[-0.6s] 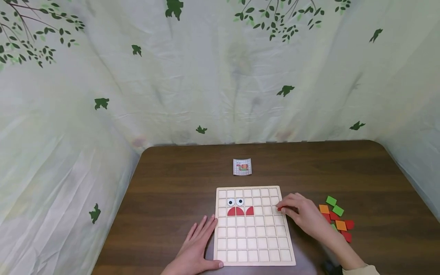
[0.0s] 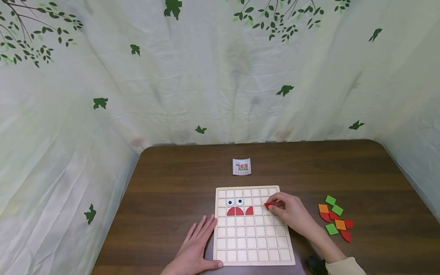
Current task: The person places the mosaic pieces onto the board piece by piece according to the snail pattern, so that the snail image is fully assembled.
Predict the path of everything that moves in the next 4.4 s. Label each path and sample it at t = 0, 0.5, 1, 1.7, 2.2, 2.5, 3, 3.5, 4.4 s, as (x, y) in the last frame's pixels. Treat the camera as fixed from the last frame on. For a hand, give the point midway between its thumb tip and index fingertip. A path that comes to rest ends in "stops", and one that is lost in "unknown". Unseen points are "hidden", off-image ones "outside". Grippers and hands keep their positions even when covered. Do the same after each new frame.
orange square tile: (323, 209) (323, 209) (323, 209) (323, 209) (323, 209) (323, 209) (322, 208) (322, 208) (280, 205)
right hand: (261, 207) (258, 208) (258, 211) (275, 212) (307, 208) (314, 208) (314, 209) (314, 209) (272, 205)

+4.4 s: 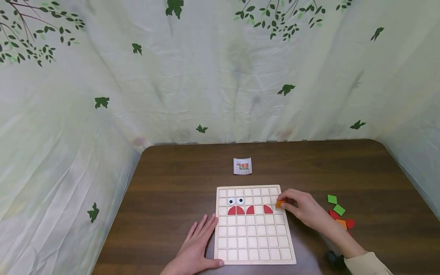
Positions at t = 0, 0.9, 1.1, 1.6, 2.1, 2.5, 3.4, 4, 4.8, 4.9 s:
orange square tile: (280, 204) (259, 207) stops
green square tile: (332, 199) (332, 199) (332, 199) (332, 199) (332, 199) (332, 199) (332, 199) (331, 197) (314, 199) (309, 199)
right hand: (273, 204) (251, 208) (251, 208) (251, 209) (255, 209) (275, 206) (320, 198) (320, 199) (304, 199) (300, 198)

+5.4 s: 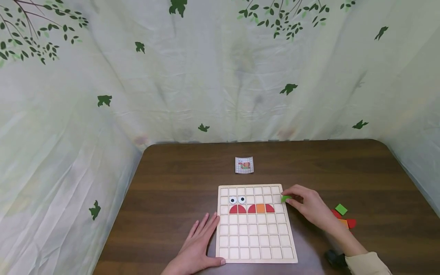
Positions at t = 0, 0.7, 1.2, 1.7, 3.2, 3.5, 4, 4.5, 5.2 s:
green square tile: (286, 199) (254, 207) (242, 217) stops
red quarter-circle tile: (327, 217) (327, 217) (327, 217) (327, 217) (327, 217) (327, 217) (327, 215) (322, 210) (296, 209)
right hand: (277, 198) (246, 207) (235, 215) (235, 218) (287, 214) (306, 213) (318, 216) (312, 214) (286, 211)

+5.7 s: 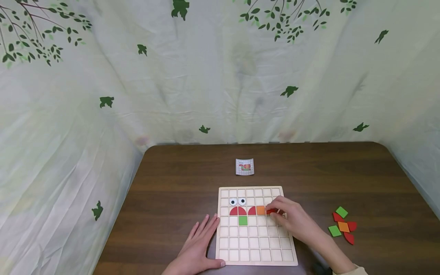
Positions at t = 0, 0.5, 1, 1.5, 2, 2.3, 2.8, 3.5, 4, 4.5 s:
red quarter-circle tile: (272, 212) (251, 213) (242, 227) (242, 229) stops
right hand: (261, 214) (241, 216) (233, 227) (234, 230) (237, 229) (244, 229) (270, 227) (320, 223) (335, 228) (335, 226)

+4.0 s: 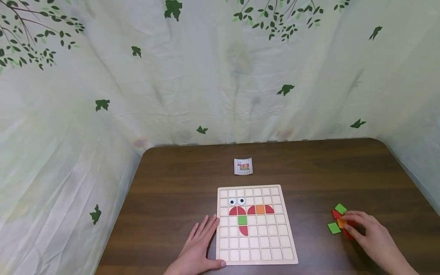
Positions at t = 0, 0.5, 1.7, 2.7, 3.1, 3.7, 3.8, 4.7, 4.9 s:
orange square tile: (342, 223) (341, 222) (337, 219) (324, 216) (300, 211) (277, 211) (274, 213) (262, 219) (261, 219)
right hand: (334, 225) (334, 223) (328, 220) (314, 216) (292, 211) (270, 212) (267, 213) (255, 220) (257, 220)

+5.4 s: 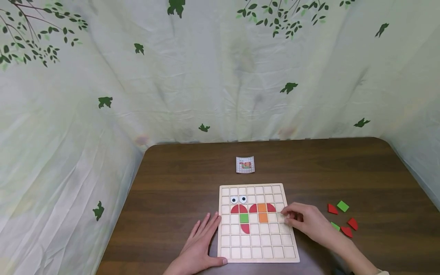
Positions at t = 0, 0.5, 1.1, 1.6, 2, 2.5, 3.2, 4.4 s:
red quarter-circle tile: (332, 209) (332, 209) (333, 208) (331, 210) (327, 208) (304, 212) (276, 215) (272, 217)
right hand: (277, 219) (307, 219) (320, 209) (319, 211) (316, 210) (297, 211) (271, 215) (272, 216)

